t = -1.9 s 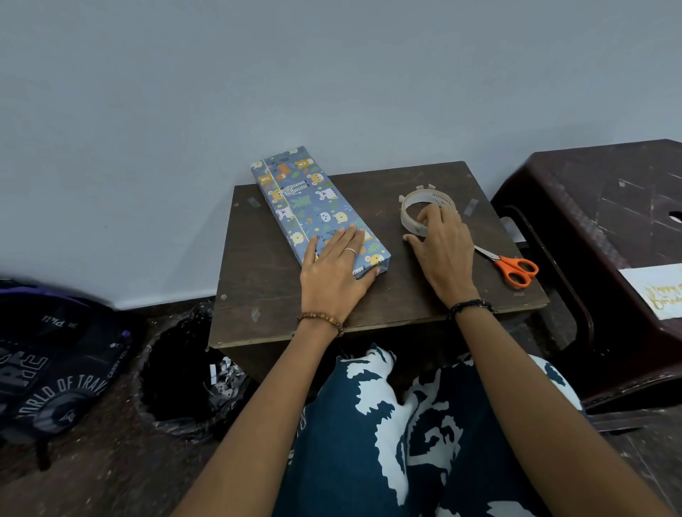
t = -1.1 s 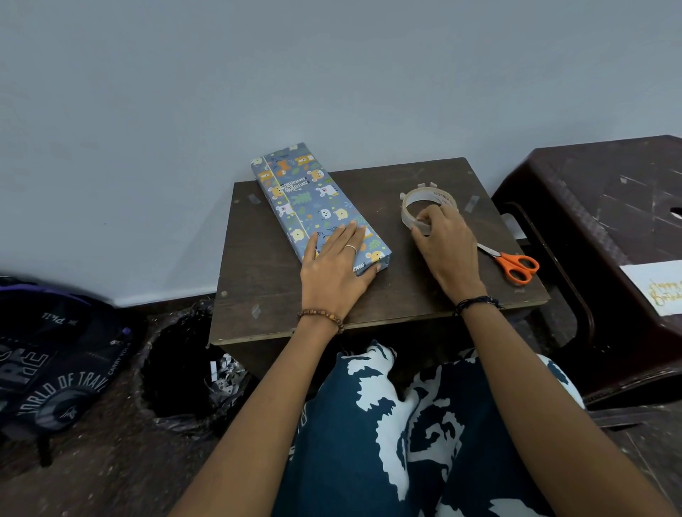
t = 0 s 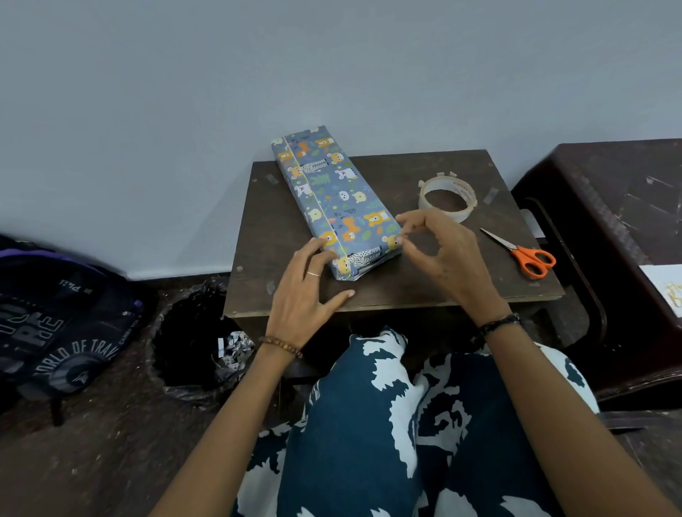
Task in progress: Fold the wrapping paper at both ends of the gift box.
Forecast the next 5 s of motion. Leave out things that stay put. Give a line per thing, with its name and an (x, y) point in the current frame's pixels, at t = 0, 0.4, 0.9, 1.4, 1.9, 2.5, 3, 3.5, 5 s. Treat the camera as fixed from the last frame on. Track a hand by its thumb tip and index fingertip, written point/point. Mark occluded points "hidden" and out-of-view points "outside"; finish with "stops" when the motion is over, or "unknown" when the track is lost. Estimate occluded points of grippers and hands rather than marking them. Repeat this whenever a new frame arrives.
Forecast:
left hand: (352, 289)/(334, 252) (347, 266)/(341, 255) (341, 270)/(340, 255) (341, 269)/(340, 254) (344, 275)/(340, 255) (344, 273)/(341, 254) (346, 270)/(341, 255) (351, 266)/(340, 256) (353, 263)/(342, 260)
right hand: (402, 236)/(407, 233) (369, 266)/(369, 263) (354, 260)/(359, 262) (358, 261)/(362, 263) (358, 258)/(362, 259) (353, 259)/(359, 261) (357, 255)/(353, 260) (343, 262)/(348, 221) (408, 241)/(396, 230)

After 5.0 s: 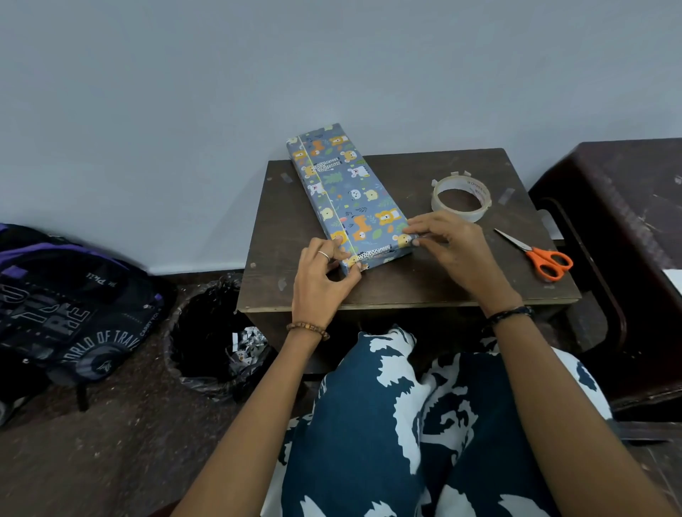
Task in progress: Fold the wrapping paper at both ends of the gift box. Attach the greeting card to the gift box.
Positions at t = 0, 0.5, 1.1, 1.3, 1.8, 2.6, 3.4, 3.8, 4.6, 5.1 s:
gift box in blue animal-print paper: (346, 194) (346, 194) (366, 190) (351, 201) (344, 231) stops
roll of clear tape: (460, 198) (460, 198) (460, 198) (460, 198) (460, 198) (499, 167) (674, 162) (674, 162) (668, 163) (630, 179)
left hand: (363, 261)/(352, 257) (361, 260)/(352, 261) (355, 238)/(345, 222) (323, 176)/(350, 191) (354, 233)/(335, 242) (456, 205)/(430, 172) (539, 189)/(549, 190) (521, 263)/(519, 268) (575, 194)/(574, 199) (582, 178)/(571, 169)
right hand: (419, 240)/(407, 229) (413, 238)/(406, 230) (392, 224)/(411, 200) (412, 261)/(410, 211) (455, 278)/(423, 230) (505, 181)/(499, 174) (630, 190)/(615, 185) (568, 255)/(558, 257) (629, 177)/(646, 162) (676, 185)/(658, 185)

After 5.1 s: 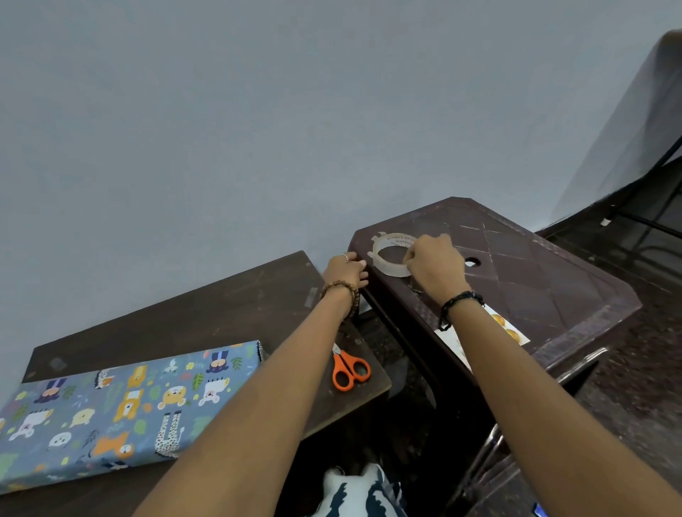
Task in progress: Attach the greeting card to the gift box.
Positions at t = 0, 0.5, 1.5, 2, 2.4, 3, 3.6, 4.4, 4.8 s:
gift box in blue animal-print paper: (123, 414) (123, 414) (123, 414) (123, 414) (123, 414) (130, 416) (141, 407) (152, 394) (194, 359)
roll of clear tape: (394, 254) (398, 250) (413, 246) stops
white birthday card with gold balloons: (492, 333) (492, 333) (492, 333) (466, 333) (400, 364) (272, 363) (264, 323) (241, 303) (225, 382)
small piece of clear tape: hidden hidden (382, 289) (397, 342) (328, 354) hidden hidden hidden hidden
left hand: (361, 263)/(355, 256) (366, 249)/(368, 255) (383, 291)/(380, 288) (401, 336)/(436, 346) (322, 351)/(372, 355) (107, 477)/(173, 426) (118, 430)/(216, 397) (82, 388)/(104, 374) (107, 289)/(153, 297)
right hand: (420, 252)/(413, 253) (386, 259)/(372, 257) (410, 267)/(399, 255) (462, 384)/(464, 350) (406, 388)/(423, 355) (257, 385)/(257, 380) (254, 344)/(251, 336) (238, 309)/(250, 308) (218, 394)/(238, 358)

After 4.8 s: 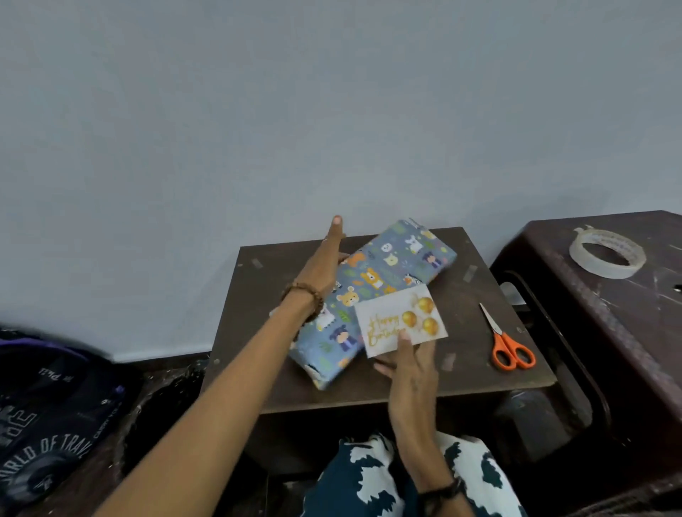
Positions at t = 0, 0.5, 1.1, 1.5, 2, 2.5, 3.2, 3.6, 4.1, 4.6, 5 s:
gift box in blue animal-print paper: (364, 293) (367, 310) stops
white birthday card with gold balloons: (401, 320) (378, 312) (367, 292) (365, 282) (365, 282) (365, 282) (365, 282) (365, 282) (362, 288) (365, 286) (370, 286)
small piece of clear tape: hidden hidden (320, 277) (352, 284) (359, 288) (363, 298) (372, 304) (362, 299) (381, 290) stops
left hand: (338, 213)/(348, 231) (357, 219)/(372, 240) (317, 269)/(324, 261) (355, 285)/(353, 262) (351, 283)/(357, 269) (360, 293)/(352, 269) (364, 302)/(359, 279) (356, 299)/(349, 264) (352, 287)/(328, 263) (370, 283)/(366, 286) (370, 282)/(372, 285)
right hand: (404, 326)/(418, 304) (387, 321)/(385, 325) (380, 316)/(365, 304) (355, 284)/(347, 279) (364, 290)/(357, 280) (363, 297)/(358, 284) (375, 300)/(379, 282) (366, 294)/(382, 274) (383, 283)/(398, 270) (387, 288)/(405, 265) (379, 286)/(398, 262)

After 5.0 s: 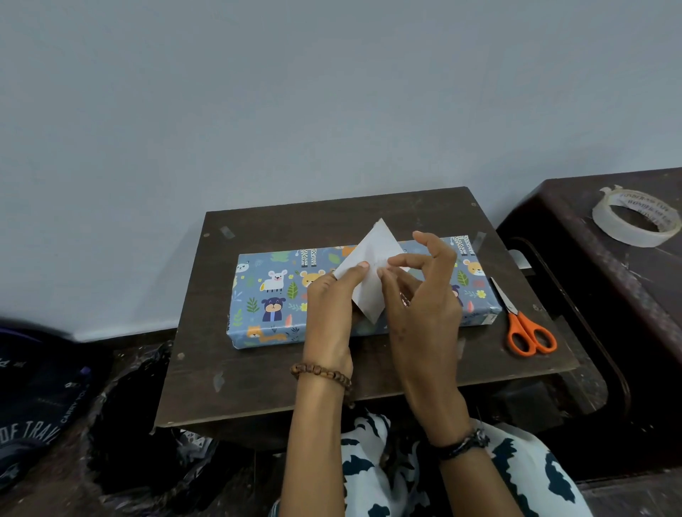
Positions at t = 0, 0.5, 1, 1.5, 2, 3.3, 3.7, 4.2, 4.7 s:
white birthday card with gold balloons: (372, 269) (372, 268) (376, 267) (376, 257) (370, 252) (370, 274) (382, 261) (387, 260) (371, 264)
small piece of clear tape: (382, 269) (381, 270) (395, 265) hidden hidden (379, 273) hidden hidden hidden
left hand: (367, 259)/(371, 263) (365, 256)/(366, 261) (367, 258)/(371, 262) (370, 256)/(380, 263) (376, 255)/(383, 257) (368, 261)/(368, 252) (356, 248)/(378, 252) (355, 259)/(331, 235) (350, 259)/(325, 235)
right hand: (381, 266)/(407, 235) (379, 267)/(406, 248) (403, 258)/(431, 247) (376, 265)/(399, 244) (364, 272)/(385, 249) (378, 269)/(415, 240) (382, 260)/(418, 232) (392, 261)/(416, 240) (382, 261)/(404, 235)

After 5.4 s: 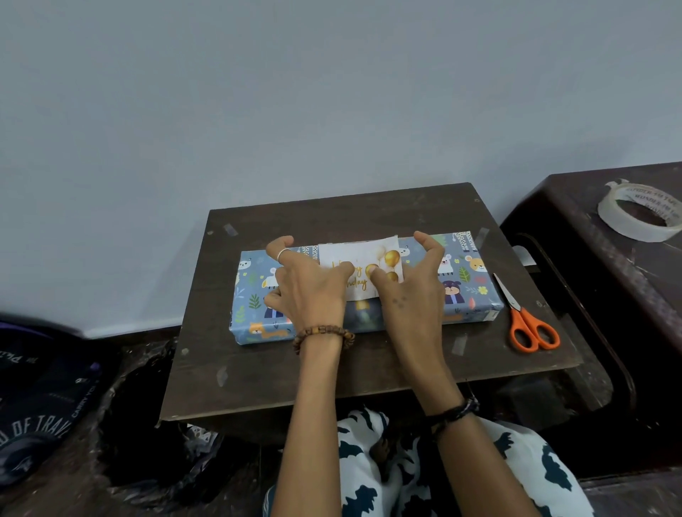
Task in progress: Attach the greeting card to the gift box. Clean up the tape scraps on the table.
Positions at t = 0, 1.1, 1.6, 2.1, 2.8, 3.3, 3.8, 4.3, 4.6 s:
gift box in blue animal-print paper: (364, 287) (364, 287) (364, 285) (352, 206) stops
orange-handled scissors: (524, 319) (524, 319) (524, 319) (524, 319) (509, 285) (624, 267) (681, 269) (672, 270) (672, 270)
white birthday card with gold balloons: (361, 267) (364, 271) (365, 272) (351, 194) stops
left hand: (340, 262)/(289, 238) (342, 267)/(351, 258) (307, 287)/(241, 269) (308, 211)/(254, 208) (480, 291)/(473, 286) (581, 291)/(594, 266) (639, 266)/(631, 247) (460, 282)/(459, 254) (468, 255)/(466, 232)
right hand: (378, 264)/(410, 229) (388, 280)/(373, 278) (461, 266)/(486, 249) (434, 203)/(462, 190) (506, 294)/(523, 269) (602, 278)/(617, 268) outside (489, 259)/(492, 239) (502, 234)/(503, 221)

